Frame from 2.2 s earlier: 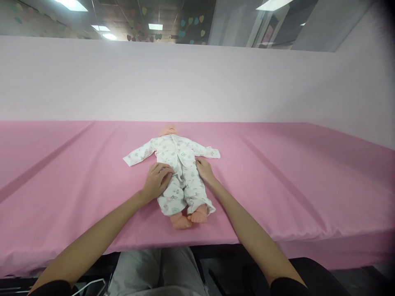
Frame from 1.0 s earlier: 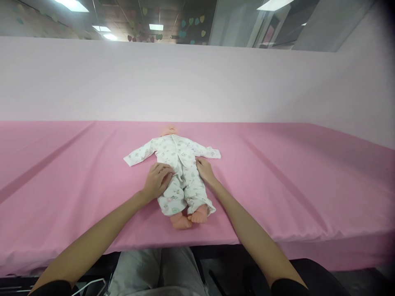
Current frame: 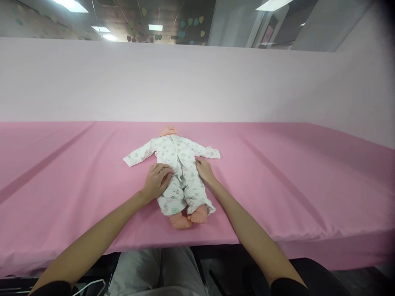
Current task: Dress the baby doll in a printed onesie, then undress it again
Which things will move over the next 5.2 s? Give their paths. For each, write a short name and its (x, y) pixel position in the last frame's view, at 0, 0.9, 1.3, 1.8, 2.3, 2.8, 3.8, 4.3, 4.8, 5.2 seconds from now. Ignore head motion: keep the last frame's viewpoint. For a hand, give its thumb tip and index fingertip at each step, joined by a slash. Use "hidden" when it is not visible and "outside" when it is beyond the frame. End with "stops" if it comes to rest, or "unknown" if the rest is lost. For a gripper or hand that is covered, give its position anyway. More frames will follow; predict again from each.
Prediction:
left hand: (170, 174)/(174, 174) (170, 174)/(174, 174) (170, 174)/(174, 174) (170, 174)/(174, 174) (170, 174)/(174, 174) (170, 174)/(174, 174) (172, 136)/(172, 138) (173, 135)/(174, 136) stops
right hand: (197, 162)/(194, 166) (197, 162)/(194, 166) (197, 162)/(194, 166) (196, 162)/(194, 165) (197, 161)/(194, 165) (197, 162)/(194, 166) (186, 137)/(182, 136) (176, 136)/(174, 135) stops

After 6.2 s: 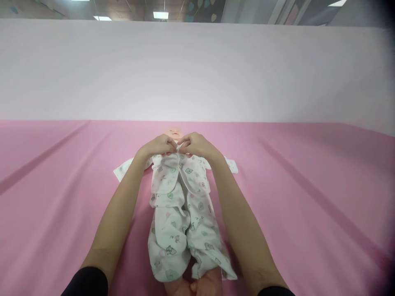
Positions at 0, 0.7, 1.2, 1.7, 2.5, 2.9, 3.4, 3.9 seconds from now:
left hand: (177, 153)/(176, 153) (180, 149)/(177, 141) (178, 165)/(184, 157) (174, 166)/(182, 157) (174, 159)/(176, 152) (174, 156)/(178, 151) (180, 145)/(175, 152) (185, 150)/(176, 153)
right hand: (183, 153)/(179, 147) (182, 151)/(181, 143) (184, 170)/(184, 168) (184, 171)/(187, 169) (180, 154)/(182, 155) (178, 153)/(179, 153) (185, 152)/(182, 149) (189, 154)/(182, 152)

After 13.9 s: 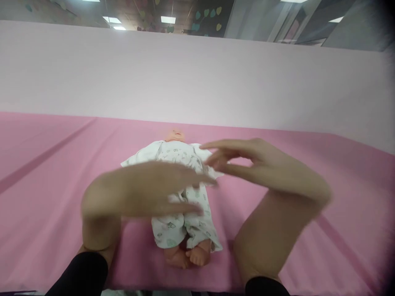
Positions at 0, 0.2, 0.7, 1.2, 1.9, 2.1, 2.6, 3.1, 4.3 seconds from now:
white printed baby shirt: (154, 152) (178, 156) (178, 166) stops
white printed baby pants: (183, 220) (183, 220) (183, 202) (182, 215) (184, 217) (185, 216) (185, 219) (188, 223) (193, 229)
left hand: (166, 178)/(169, 177) (183, 147)/(181, 147) (168, 158)/(169, 155) (163, 176)/(160, 173) (170, 183)/(164, 167) (168, 182)/(163, 167) (167, 179)/(167, 171) (171, 188)/(170, 179) (183, 266)/(188, 221)
right hand: (214, 162)/(197, 150) (185, 146)/(183, 141) (191, 161)/(188, 155) (193, 175)/(190, 165) (194, 177)/(195, 182) (194, 178)/(200, 184) (195, 178)/(202, 186) (196, 181)/(193, 176) (204, 238)/(200, 214)

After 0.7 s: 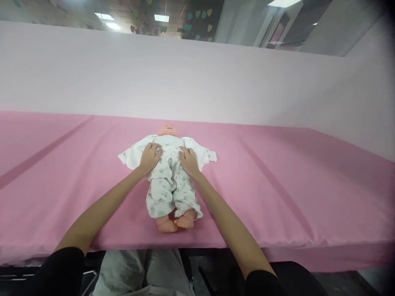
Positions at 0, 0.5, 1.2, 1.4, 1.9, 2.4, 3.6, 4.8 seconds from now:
white printed baby pants: (172, 181) (171, 189) (173, 191) (173, 191) (173, 192) (175, 194) (180, 200) (190, 226)
left hand: (161, 149)/(162, 147) (157, 164)/(154, 162) (162, 169)/(158, 157) (161, 168)/(157, 157) (160, 165)/(160, 160) (163, 172)/(162, 165) (172, 229)/(176, 195) (184, 246)/(200, 249)
right hand: (180, 152)/(179, 147) (182, 162)/(180, 155) (183, 164)/(184, 170) (183, 165)/(189, 171) (184, 164)/(190, 171) (184, 167)/(182, 164) (189, 206)/(186, 191) (191, 223)/(191, 224)

